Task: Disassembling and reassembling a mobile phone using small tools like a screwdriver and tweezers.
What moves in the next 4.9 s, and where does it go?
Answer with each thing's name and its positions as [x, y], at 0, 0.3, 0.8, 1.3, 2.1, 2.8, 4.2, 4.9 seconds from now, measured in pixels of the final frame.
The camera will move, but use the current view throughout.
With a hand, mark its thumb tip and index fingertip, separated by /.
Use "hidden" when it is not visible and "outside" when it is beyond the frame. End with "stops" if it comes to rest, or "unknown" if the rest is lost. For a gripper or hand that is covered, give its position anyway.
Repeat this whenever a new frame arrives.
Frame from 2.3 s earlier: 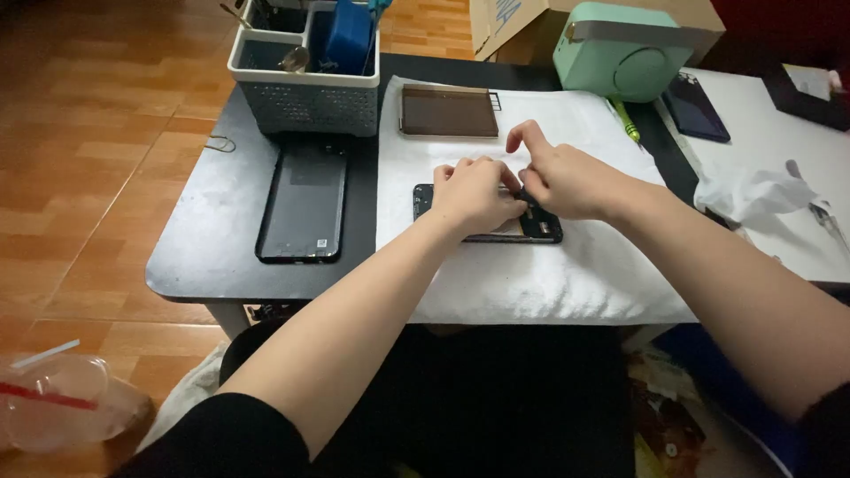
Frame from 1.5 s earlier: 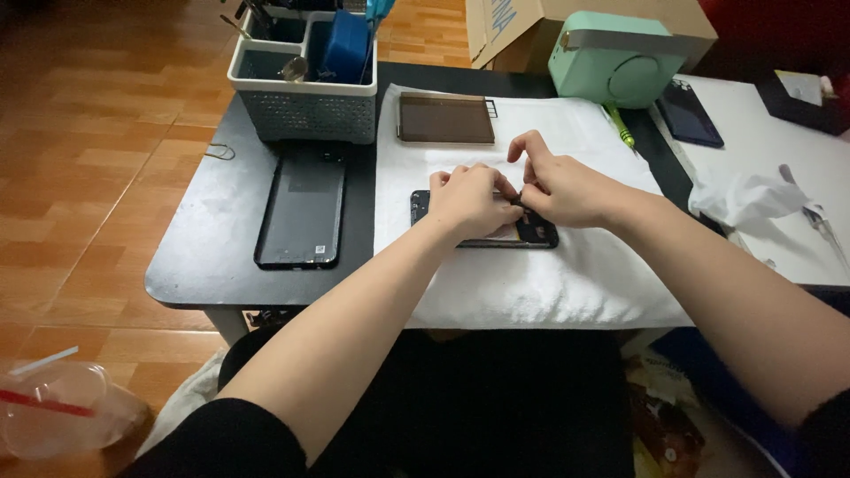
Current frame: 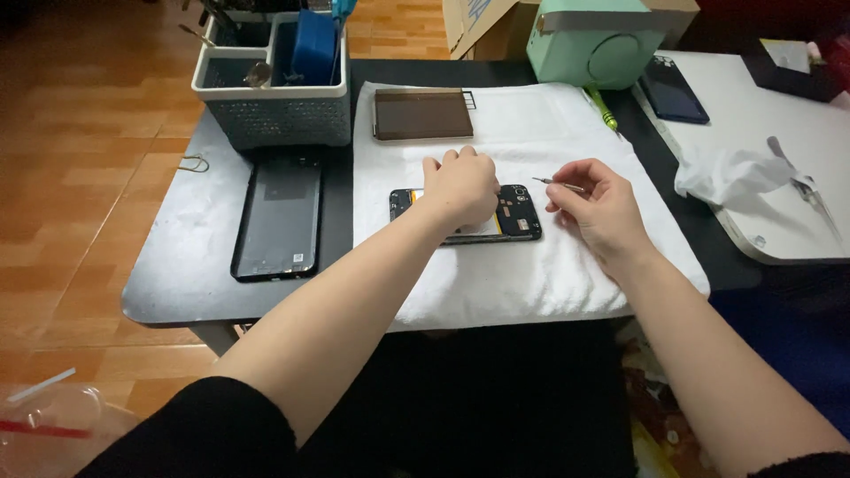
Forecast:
small silver screwdriver bit: [558, 183] [556, 185] [560, 186] [565, 180] [532, 178] [531, 179] [530, 185] [527, 185]
left hand: [491, 193]/[484, 190] [484, 185]/[482, 189] [378, 132]/[382, 113] [379, 134]/[381, 121] [502, 195]/[508, 174] [501, 192]/[507, 180] [497, 197]/[522, 197] [502, 194]/[522, 194]
right hand: [547, 192]/[553, 180] [545, 192]/[552, 181] [547, 191]/[554, 181] [552, 192]/[555, 179] [528, 165]/[533, 175] [527, 161]/[533, 178] [544, 179]/[519, 149] [522, 169]/[510, 153]

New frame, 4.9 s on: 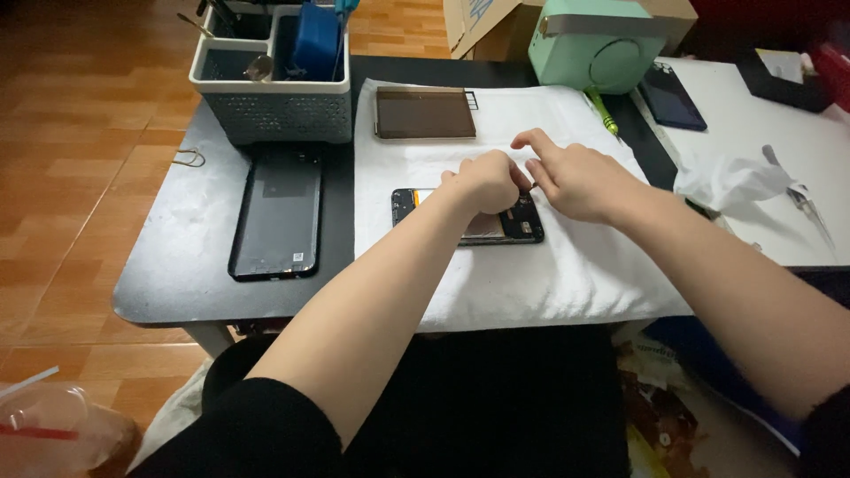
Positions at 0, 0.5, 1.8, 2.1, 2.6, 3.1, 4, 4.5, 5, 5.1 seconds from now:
small silver screwdriver bit: [535, 185] [536, 186] [574, 191] [571, 194] [571, 195] [573, 193] [547, 176] [527, 184] hidden hidden
left hand: [508, 193]/[528, 193] [509, 193]/[529, 194] [519, 182]/[522, 178] [514, 177]/[523, 176] [515, 173]/[520, 176] [362, 134]/[381, 122] [495, 175]/[504, 168] [502, 198]/[512, 184] stops
right hand: [532, 168]/[518, 151] [536, 169]/[522, 149] [579, 190]/[575, 162] [576, 192]/[566, 175] [574, 193]/[563, 180] [575, 186]/[566, 180] [535, 175]/[534, 187] [522, 169]/[539, 189] [523, 167]/[544, 199] [522, 169]/[546, 200]

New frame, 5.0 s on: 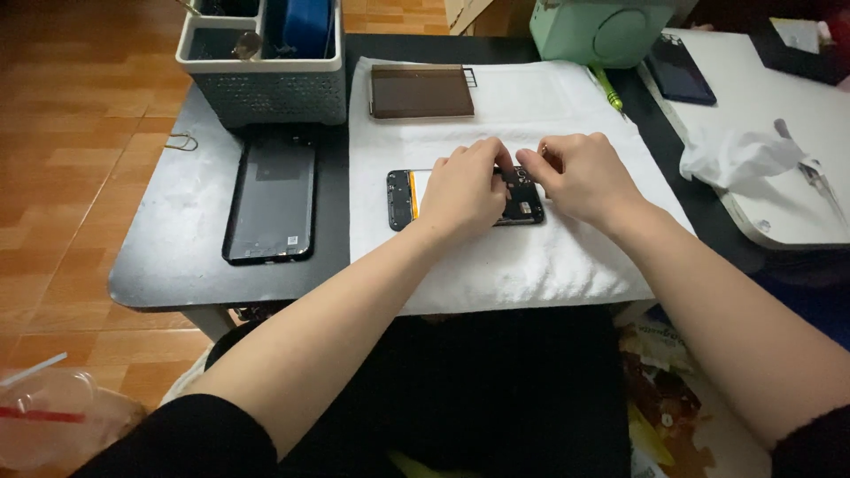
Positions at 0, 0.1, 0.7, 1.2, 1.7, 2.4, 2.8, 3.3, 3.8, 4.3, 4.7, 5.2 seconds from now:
right hand: [522, 150]/[545, 183] [521, 152]/[546, 184] [531, 161]/[565, 188] [525, 171]/[534, 179] [534, 167]/[517, 151] [526, 156]/[514, 142] [539, 169]/[518, 137] [533, 170]/[516, 133] [526, 164]/[519, 152] [526, 159]/[521, 146] [529, 172]/[518, 155] [525, 171]/[516, 160]

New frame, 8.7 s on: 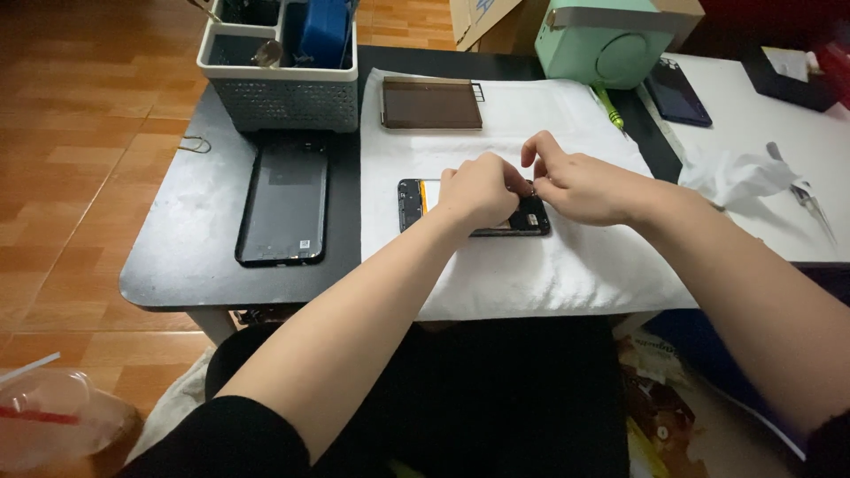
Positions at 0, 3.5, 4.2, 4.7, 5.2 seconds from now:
small silver screwdriver bit: [535, 190] [586, 204] stops
small dark magnet block with metal bits: hidden hidden [544, 174] [573, 178] [557, 177]
crumpled white tissue: [736, 177] [682, 136] stops
left hand: [510, 201]/[527, 196] [550, 227]/[516, 162] [549, 220]/[518, 165] [530, 213]/[515, 181] [541, 185]/[538, 181]
right hand: [539, 183]/[534, 170] [735, 144]/[735, 146] [548, 162]/[541, 178] [575, 162]/[555, 178] [555, 163]/[543, 177]

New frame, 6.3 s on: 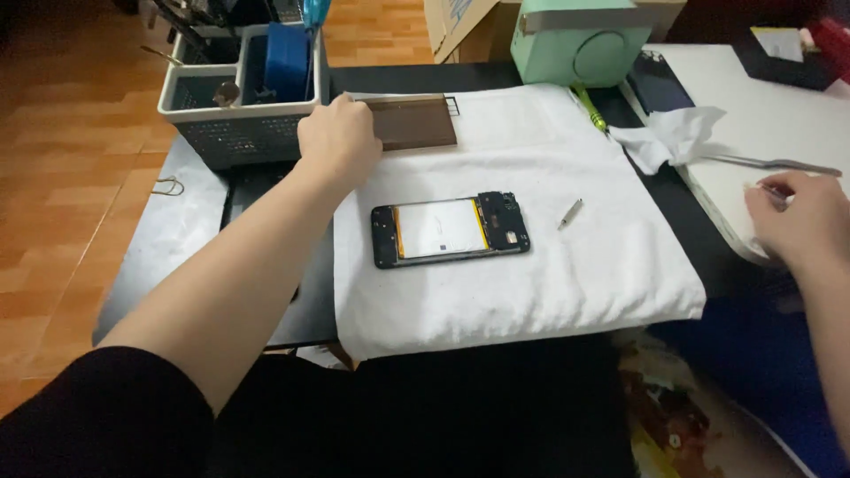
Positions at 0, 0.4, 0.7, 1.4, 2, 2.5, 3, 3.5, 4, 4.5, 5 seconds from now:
small silver screwdriver bit: [570, 214] [570, 214] [564, 206] [538, 219] [536, 220] [536, 224] stops
left hand: [370, 137]/[363, 132] [373, 137]/[381, 146] [384, 186]/[384, 188] [483, 210]/[481, 183] [491, 210]/[481, 181] [496, 217]/[478, 184] [497, 217]/[479, 183] [493, 232]/[502, 183] [485, 232]/[504, 200] [470, 216]/[500, 219] [459, 216]/[490, 184]
right hand: [751, 189]/[762, 187] [640, 197]/[626, 183] [576, 208]/[577, 208] [543, 208]/[541, 211] [532, 205]/[542, 220] [518, 203]/[563, 236] [535, 226]/[541, 223] [533, 230]/[524, 206] [537, 224]/[522, 203] [536, 218]/[521, 199] [538, 216]/[521, 198]

